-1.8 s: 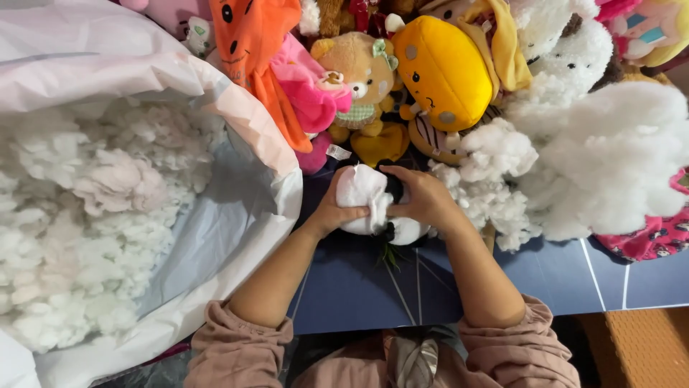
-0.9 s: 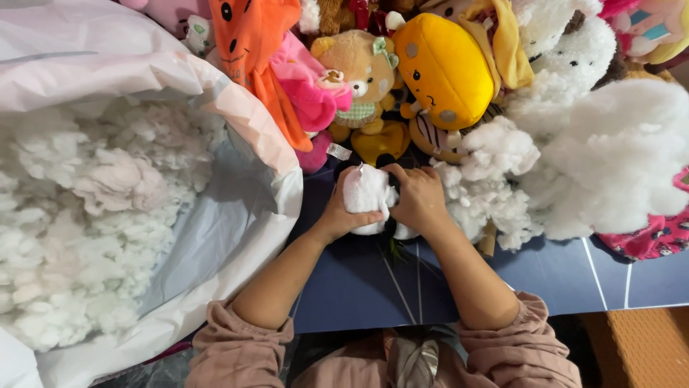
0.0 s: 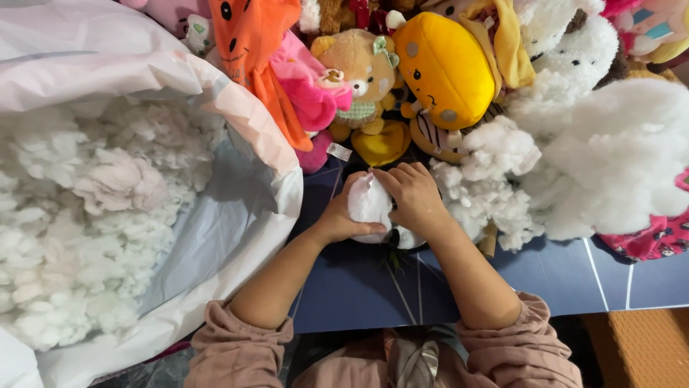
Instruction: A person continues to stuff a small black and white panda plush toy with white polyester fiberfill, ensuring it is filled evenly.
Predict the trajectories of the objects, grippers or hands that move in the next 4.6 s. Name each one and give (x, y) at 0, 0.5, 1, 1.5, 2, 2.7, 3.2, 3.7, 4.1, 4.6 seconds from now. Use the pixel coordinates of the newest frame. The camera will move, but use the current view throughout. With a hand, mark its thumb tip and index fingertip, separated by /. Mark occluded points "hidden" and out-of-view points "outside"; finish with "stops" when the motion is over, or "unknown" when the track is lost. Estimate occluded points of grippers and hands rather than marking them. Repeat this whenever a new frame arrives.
black and white panda plush: (382, 210) (384, 207) (379, 200) (375, 180) (381, 190) (376, 216) stops
large white fiberfill clump: (500, 148) (500, 148) (500, 148) (500, 148) (500, 148) (500, 148) (474, 141) (380, 176) (379, 175) (368, 192)
left hand: (385, 233)/(366, 169) (377, 218)/(359, 171) (378, 191)/(358, 164) (347, 179)/(336, 156) (322, 161)/(346, 165) (366, 195)/(336, 150) (369, 192)/(357, 166) (361, 200)/(352, 162) (365, 201)/(354, 170) (363, 202)/(352, 188)
right hand: (397, 205)/(372, 174) (387, 206)/(377, 165) (387, 190)/(382, 164) (393, 175)/(412, 136) (415, 181)/(424, 147) (394, 173)/(399, 154) (485, 143)/(475, 136) (376, 186)/(392, 170) (393, 184)/(394, 167) (372, 204)/(366, 190)

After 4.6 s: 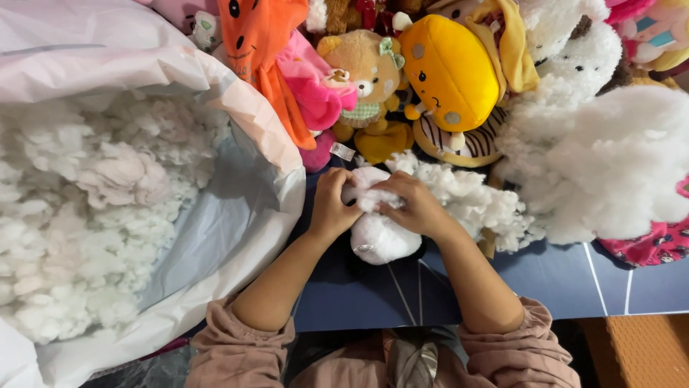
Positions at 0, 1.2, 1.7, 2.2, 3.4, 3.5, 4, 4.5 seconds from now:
black and white panda plush: (380, 218) (384, 217) (384, 219) (382, 219) (386, 212) (387, 211) (373, 203) (375, 208)
large white fiberfill clump: (371, 192) (378, 193) (369, 196) (363, 208) hidden hidden hidden hidden
left hand: (366, 203)/(355, 188) (371, 206)/(361, 196) (375, 207)/(361, 194) (370, 211)/(359, 196) (388, 216)/(383, 213) (367, 201)/(356, 179) (389, 197)/(347, 162) (384, 209)/(355, 163)
right hand: (375, 204)/(369, 191) (386, 217)/(381, 172) (383, 194)/(385, 184) (368, 220)/(360, 197) (397, 203)/(395, 161) (399, 196)/(393, 157) (399, 205)/(394, 186) (388, 206)/(386, 205)

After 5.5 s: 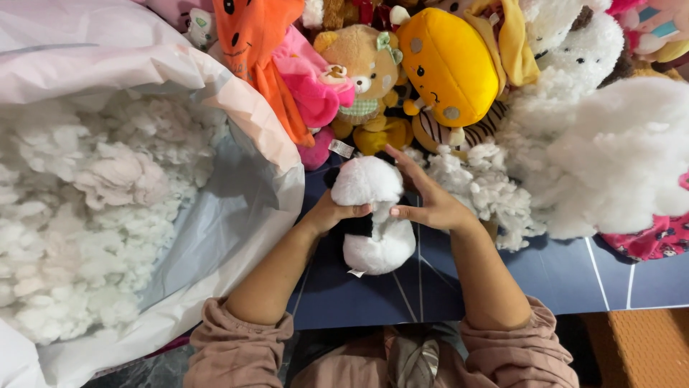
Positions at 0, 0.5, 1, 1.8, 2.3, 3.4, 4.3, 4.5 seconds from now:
black and white panda plush: (374, 214) (375, 221) (381, 224) (379, 223) (374, 221) (373, 204) (365, 193) (361, 192)
left hand: (374, 208)/(365, 185) (389, 229)/(367, 158) (400, 235)/(382, 166) (379, 196)/(376, 193) (378, 206)/(370, 161) (365, 202)/(347, 142) (362, 159)/(337, 165) (350, 146)/(331, 170)
right hand: (387, 210)/(387, 150) (390, 217)/(371, 159) (388, 200)/(391, 178) (390, 208)/(364, 166) (377, 197)/(374, 155) (374, 204)/(386, 149) (386, 187)/(392, 150) (374, 251)/(367, 187)

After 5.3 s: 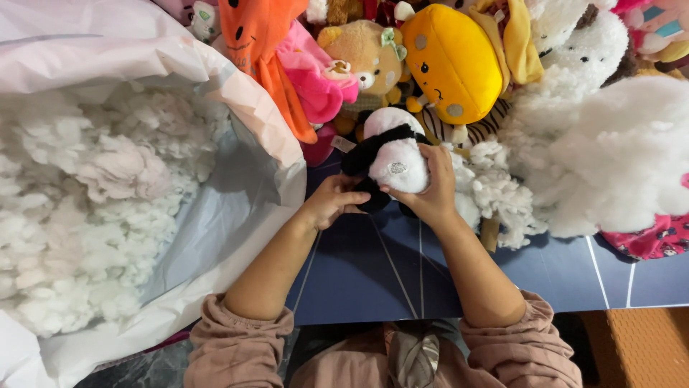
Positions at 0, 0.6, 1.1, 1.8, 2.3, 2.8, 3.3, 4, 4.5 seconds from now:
black and white panda plush: (391, 158) (368, 150) (368, 151) (367, 154) (371, 197) (377, 196) (383, 202) (380, 213) (382, 216)
small white fiberfill tuft: hidden hidden hidden (445, 168) (445, 168) (445, 168) (412, 170) (367, 173) (365, 185)
left hand: (369, 195)/(369, 177) (347, 191)/(351, 169) (333, 187)/(351, 163) (371, 204)/(362, 171) (310, 164)/(341, 139) (356, 192)/(351, 166) (366, 198)/(370, 170) (354, 179)/(353, 177) (360, 183)/(357, 183)
right hand: (382, 188)/(416, 148) (419, 177)/(428, 143) (392, 203)/(390, 172) (377, 195)/(391, 160) (407, 213)/(396, 177) (437, 183)/(440, 147) (425, 182)/(420, 170) (392, 181)/(376, 173) (363, 236)/(376, 207)

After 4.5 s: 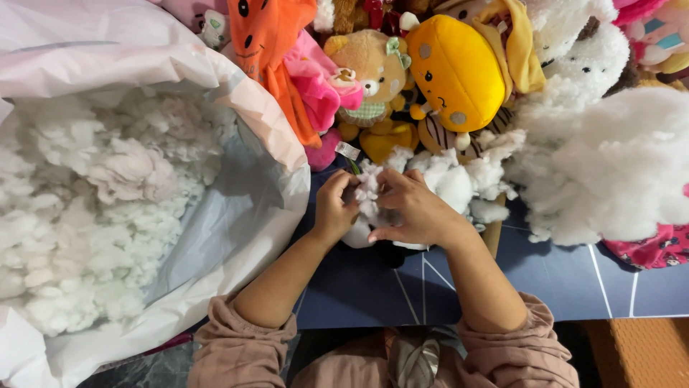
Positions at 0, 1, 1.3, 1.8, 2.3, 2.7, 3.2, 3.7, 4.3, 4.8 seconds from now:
small white fiberfill tuft: (369, 190) (368, 191) (370, 194) (372, 208) hidden hidden hidden hidden hidden hidden
left hand: (365, 188)/(361, 188) (368, 193)/(360, 189) (364, 192)/(362, 189) (361, 185)/(360, 187) (385, 205)/(381, 209) (388, 213)/(381, 216) (375, 216)/(377, 183) (373, 220)/(380, 187) (378, 214)/(387, 192) (367, 210)/(381, 192)
right hand: (367, 240)/(380, 212) (369, 205)/(366, 189) (377, 201)/(364, 182) (381, 216)/(376, 212) (392, 213)/(389, 186) (385, 203)/(385, 198) (407, 217)/(396, 180) (385, 213)/(389, 215) (388, 212)/(389, 190) (398, 207)/(397, 206)

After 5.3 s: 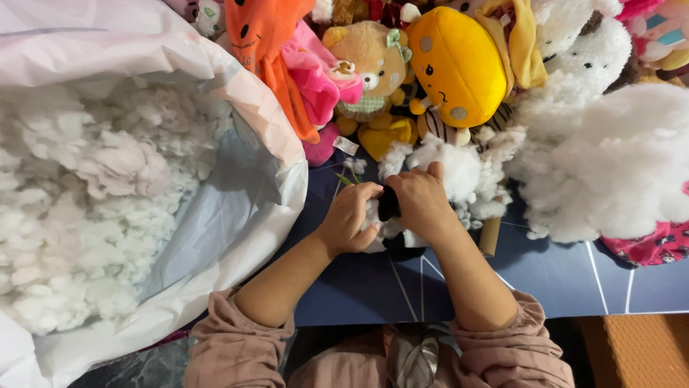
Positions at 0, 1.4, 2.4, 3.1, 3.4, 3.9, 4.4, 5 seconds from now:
black and white panda plush: (393, 213) (394, 212) (395, 204) (394, 199) (390, 194) (392, 195) (389, 192) (384, 186)
rounded white fiberfill wad: (448, 166) (398, 199) (386, 207) hidden hidden hidden hidden hidden
left hand: (377, 226)/(383, 186) (376, 205)/(376, 186) (375, 192)/(369, 196) (384, 205)/(370, 203) (372, 198)/(360, 196) (367, 202)/(360, 204) (378, 206)/(369, 210) (389, 210)/(357, 156)
right hand: (402, 206)/(394, 192) (400, 198)/(385, 184) (390, 212)/(391, 196) (389, 196)/(389, 175) (402, 203)/(398, 163) (405, 200)/(398, 185) (400, 187)/(408, 155) (397, 186)/(410, 140)

